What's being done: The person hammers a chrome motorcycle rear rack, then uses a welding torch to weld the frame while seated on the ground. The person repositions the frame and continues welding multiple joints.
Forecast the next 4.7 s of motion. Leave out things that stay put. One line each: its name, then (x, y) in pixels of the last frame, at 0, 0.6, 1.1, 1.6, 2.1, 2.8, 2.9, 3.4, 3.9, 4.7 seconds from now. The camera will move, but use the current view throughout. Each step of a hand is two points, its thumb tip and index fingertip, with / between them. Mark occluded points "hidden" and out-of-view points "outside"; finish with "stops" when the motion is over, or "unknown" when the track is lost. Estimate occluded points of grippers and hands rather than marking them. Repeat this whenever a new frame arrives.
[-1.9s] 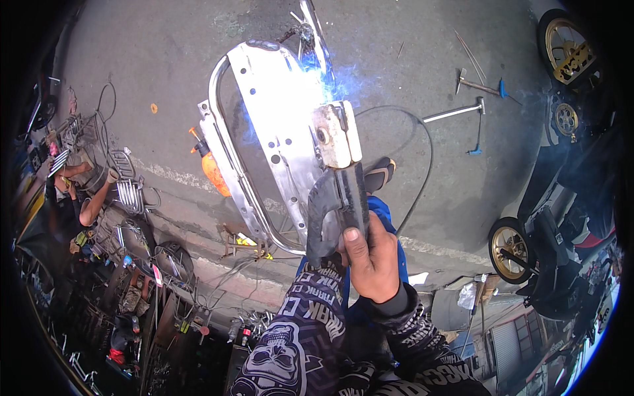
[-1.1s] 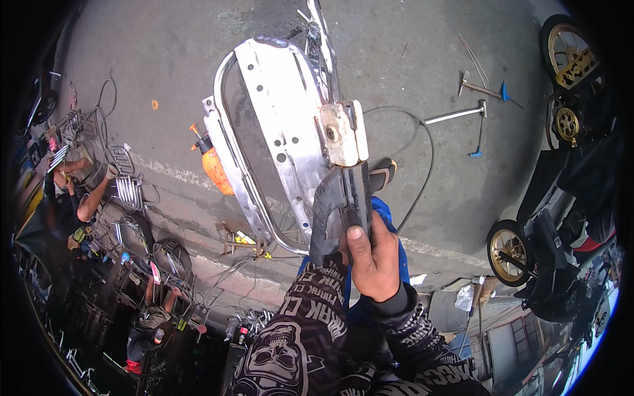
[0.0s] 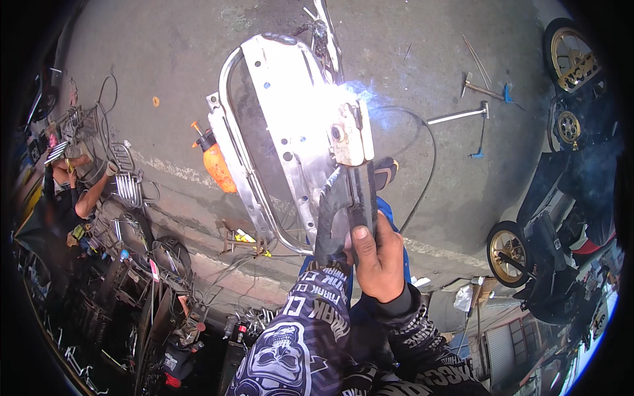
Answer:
chrome motorcycle rear rack: (289, 133) (290, 133) (291, 132) (293, 133) (294, 132) (289, 133) (285, 133) (262, 130) (265, 128) (322, 163)
welding electrode holder with black handle: (355, 176) (352, 177) (354, 174) (354, 174) (354, 173) (434, 183) (450, 184) (467, 175) (483, 139) (480, 256)
thin welding rod: hidden hidden hidden hidden hidden (362, 219) (361, 219) (340, 217) (306, 235) (454, 238)
left hand: (326, 182)/(363, 167) (332, 190)/(358, 173) (331, 188)/(353, 173) (333, 192)/(354, 176) (353, 204)/(359, 190) (349, 226)/(338, 212) (348, 229)/(337, 216) (338, 232)/(330, 220) (333, 232)/(324, 224) (473, 242)/(483, 222)
right hand: (354, 227)/(353, 219) (353, 226)/(352, 221) (356, 223)/(353, 221) (356, 223)/(351, 224) (357, 222)/(352, 226) (426, 228)/(412, 201) (441, 210)/(428, 196) (460, 198)/(450, 190) (467, 170)/(479, 166) (457, 296)/(463, 265)

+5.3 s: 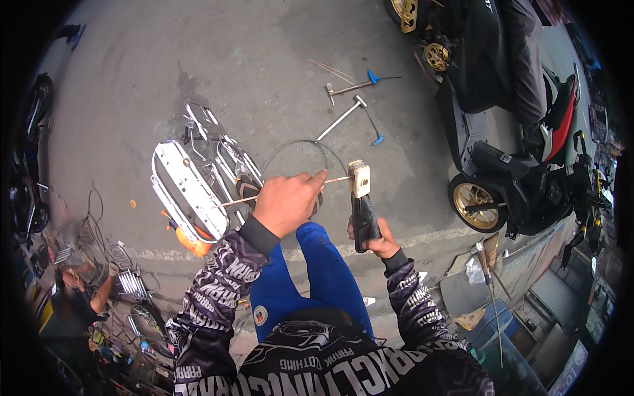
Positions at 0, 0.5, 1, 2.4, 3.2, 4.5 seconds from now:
chrome motorcycle rear rack: (194, 186) (194, 186) (194, 186) (206, 170) stops
welding electrode holder with black handle: (362, 204) (359, 202) (357, 204) (236, 135) (234, 143) (263, 131)
thin welding rod: (285, 191) (275, 193) (276, 187) (189, 125) (192, 121) (222, 110)
left hand: (318, 193)/(322, 173) (312, 193)/(318, 180) (299, 197)/(305, 178) (174, 198)/(185, 200) stops
right hand: (367, 246)/(352, 221) (365, 243)/(353, 218) (352, 249)/(354, 219) (246, 166)/(261, 162) (242, 172)/(257, 168) (258, 157)/(264, 160)

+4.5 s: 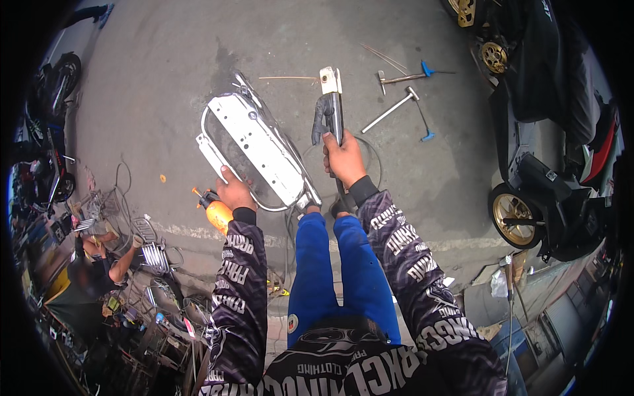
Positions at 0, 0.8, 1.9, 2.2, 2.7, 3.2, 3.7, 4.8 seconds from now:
chrome motorcycle rear rack: (258, 145) (254, 149) (260, 145) (274, 143) (259, 140) (249, 148) (248, 147) (250, 152)
welding electrode holder with black handle: (332, 105) (295, 117) (319, 127) (412, 197) (387, 257) (382, 239) (359, 233) (366, 231)
thin welding rod: (289, 78) (252, 86) (275, 88) (368, 131) (333, 183) (324, 164) (299, 165) (302, 168)
left hand: (222, 166)/(230, 171) (220, 170)/(230, 175) (228, 167)/(234, 172) (240, 164)/(228, 160) (228, 157)/(212, 157) (222, 162)/(200, 167) (223, 161)/(208, 165) (225, 167)/(205, 171)
right hand: (324, 131)/(329, 136) (304, 149)/(318, 146) (321, 161)/(332, 156) (398, 224)/(403, 221) (368, 292)/(378, 276) (366, 279)/(368, 266) (365, 273)/(363, 269) (367, 265)/(364, 252)

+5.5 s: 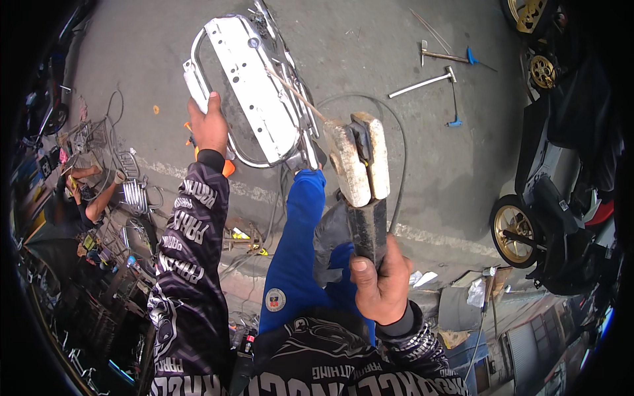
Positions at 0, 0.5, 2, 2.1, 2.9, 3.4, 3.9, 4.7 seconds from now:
welding electrode holder with black handle: (365, 204) (359, 198) (335, 76) (327, 66) (349, 56) (321, 48) (313, 53) (394, 149)
thin welding rod: (298, 96) (294, 90) (290, 24) (288, 11) (309, 12) (279, 13) (286, 8) (322, 46)
right hand: (347, 258)/(370, 218) (344, 253)/(355, 232) (337, 119)/(350, 124) (326, 105)/(342, 109) (356, 62)/(332, 82) (317, 84)/(328, 100) (311, 87)/(327, 100) (383, 198)/(372, 194)

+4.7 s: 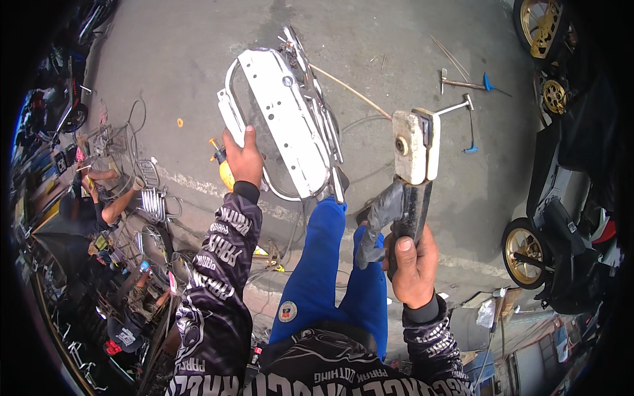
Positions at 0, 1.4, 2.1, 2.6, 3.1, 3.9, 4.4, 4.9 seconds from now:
welding electrode holder with black handle: (412, 190) (385, 234) (383, 234) (383, 233) (382, 232) stops
thin welding rod: (351, 90) (328, 134) stops
right hand: (400, 236)/(391, 229) (369, 280)/(377, 263) (366, 280)/(375, 260) (364, 279)/(375, 255) (372, 276)/(374, 251) (366, 275)/(373, 257) stops

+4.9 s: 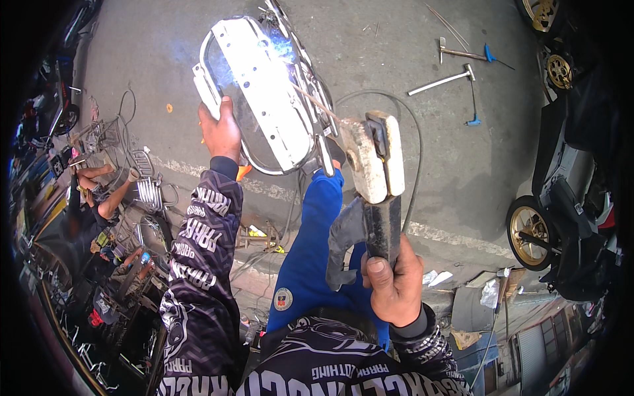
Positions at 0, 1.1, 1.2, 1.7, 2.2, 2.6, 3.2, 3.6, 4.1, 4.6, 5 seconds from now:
welding electrode holder with black handle: (380, 204) (379, 201) (379, 201) (377, 199) (376, 199) (376, 200) (402, 233) (389, 233) (389, 226) (381, 223) (378, 221)
thin welding rod: (313, 101) (312, 100) (313, 100) (311, 100) (312, 101) (314, 103) (344, 122) (326, 126) (325, 123) (317, 123) (315, 121)
right hand: (363, 257)/(370, 239) (362, 253)/(369, 238) (363, 254)/(369, 237) (361, 253)/(368, 235) (360, 252)/(366, 236) (362, 254)/(366, 234) (389, 276)/(385, 261) (382, 277)/(376, 255) (377, 271)/(376, 250) (366, 270)/(373, 253) (364, 267)/(369, 253)

